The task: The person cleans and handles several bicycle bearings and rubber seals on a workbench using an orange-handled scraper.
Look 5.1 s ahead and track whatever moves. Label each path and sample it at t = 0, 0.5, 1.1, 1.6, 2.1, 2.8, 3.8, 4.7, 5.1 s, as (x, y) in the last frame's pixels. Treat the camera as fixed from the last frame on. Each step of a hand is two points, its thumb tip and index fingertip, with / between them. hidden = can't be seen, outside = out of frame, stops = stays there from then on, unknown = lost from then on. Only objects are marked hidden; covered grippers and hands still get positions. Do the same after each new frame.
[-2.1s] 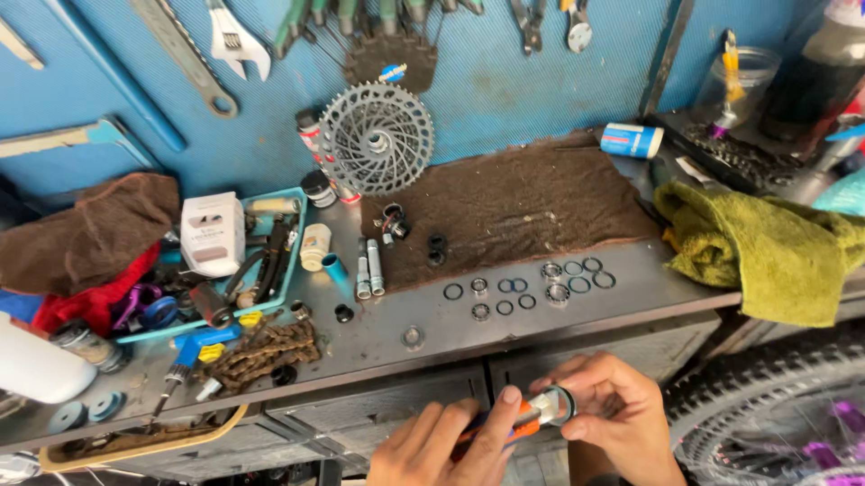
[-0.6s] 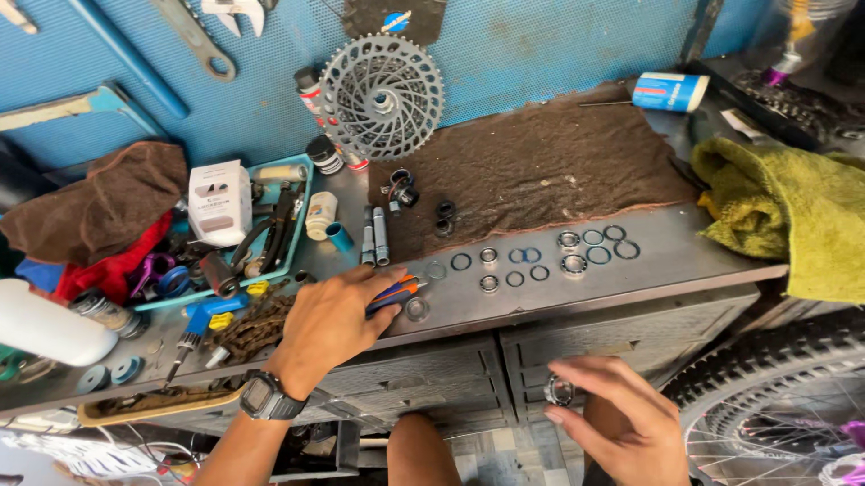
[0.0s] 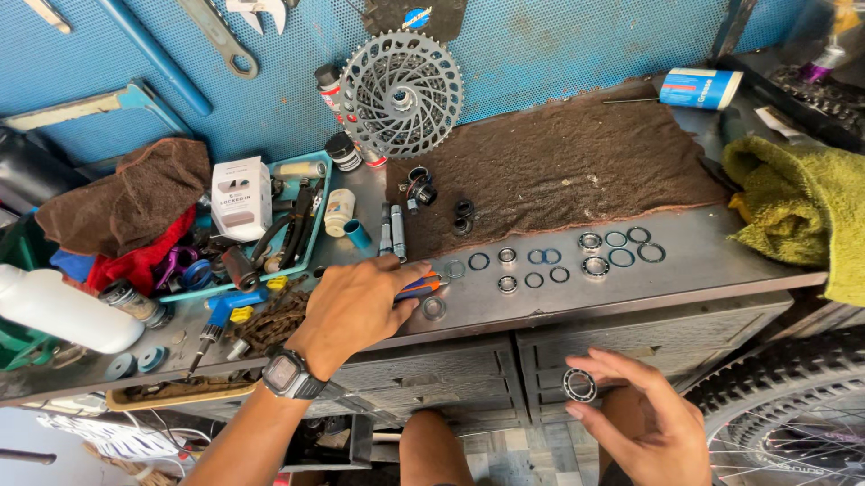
orange and blue scraper knife: (420, 286) hidden hidden hidden hidden (408, 277) (364, 362) (399, 319) (449, 271)
steel ball bearing: (580, 385) (527, 334) hidden hidden hidden hidden (437, 255) stops
steel ball bearing: (434, 309) (434, 309) hidden hidden hidden (556, 264) (468, 311) (502, 289) (599, 311)
thin rubber bearing seal: hidden hidden hidden hidden hidden hidden (450, 318) (435, 295) (480, 265)
left hand: (408, 306)/(423, 267) (395, 278)/(394, 272) (681, 139)/(696, 98) unknown
right hand: (573, 405)/(597, 347) (519, 355)/(518, 301) outside unknown

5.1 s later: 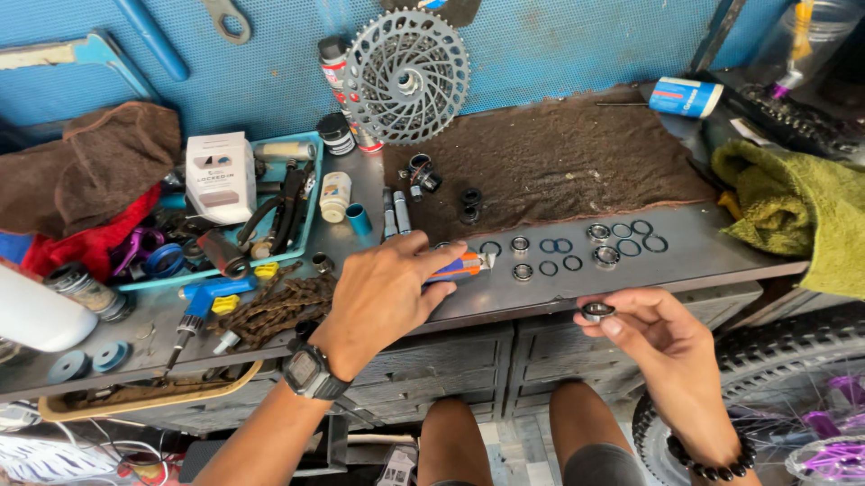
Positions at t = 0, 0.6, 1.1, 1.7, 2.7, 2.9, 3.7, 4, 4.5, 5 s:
orange and blue scraper knife: (454, 267) (438, 273) (453, 323) (444, 343) (461, 330) (467, 328) (452, 177) outside (538, 131) (475, 201)
steel ball bearing: (597, 312) (511, 297) (535, 286) (529, 308) (521, 303) (521, 302) (527, 239) (589, 145) (661, 307) (559, 326)
thin rubber bearing seal: (487, 262) (457, 281) stops
thin rubber bearing seal: hidden hidden (535, 286) (528, 308) (514, 303) (515, 301) (523, 228) (581, 120) (529, 191) hidden
left hand: (445, 292)/(459, 248) (408, 284)/(423, 259) (463, 345)/(463, 288) (465, 361)/(464, 301) (470, 358)/(462, 301) (473, 355)/(461, 300) (475, 293)/(463, 217) (504, 196)/(491, 94) (508, 239)/(497, 173) (462, 272)/(470, 232)
right hand: (611, 321)/(606, 304) (519, 312)/(519, 282) (551, 306)/(540, 261) (535, 331)/(532, 284) (519, 322)/(524, 282) (520, 320)/(524, 280) (538, 258)/(534, 215) (600, 179)/(597, 116) (682, 326)/(666, 281) (563, 348)/(569, 316)

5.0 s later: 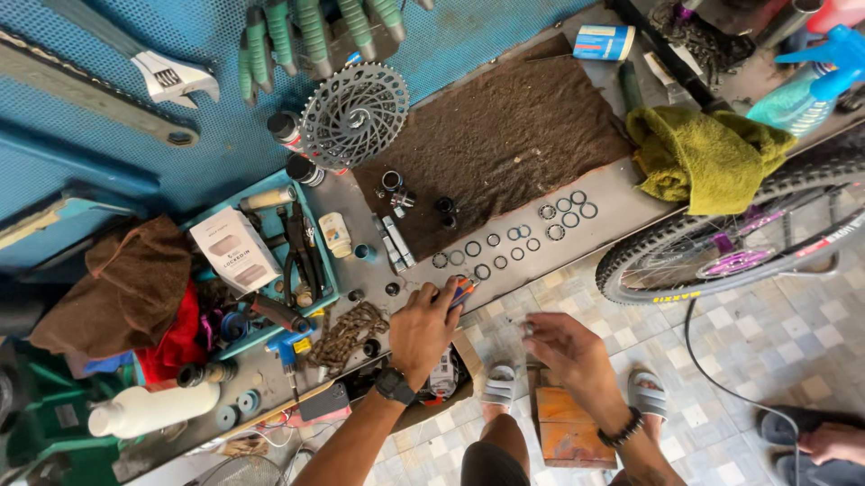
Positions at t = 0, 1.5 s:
orange and blue scraper knife: (459, 293) (371, 391)
olive green towel: (705, 157) (644, 232)
left hand: (458, 308)/(455, 279) (650, 277)/(643, 245)
right hand: (532, 344)/(532, 318) (676, 288)/(686, 235)

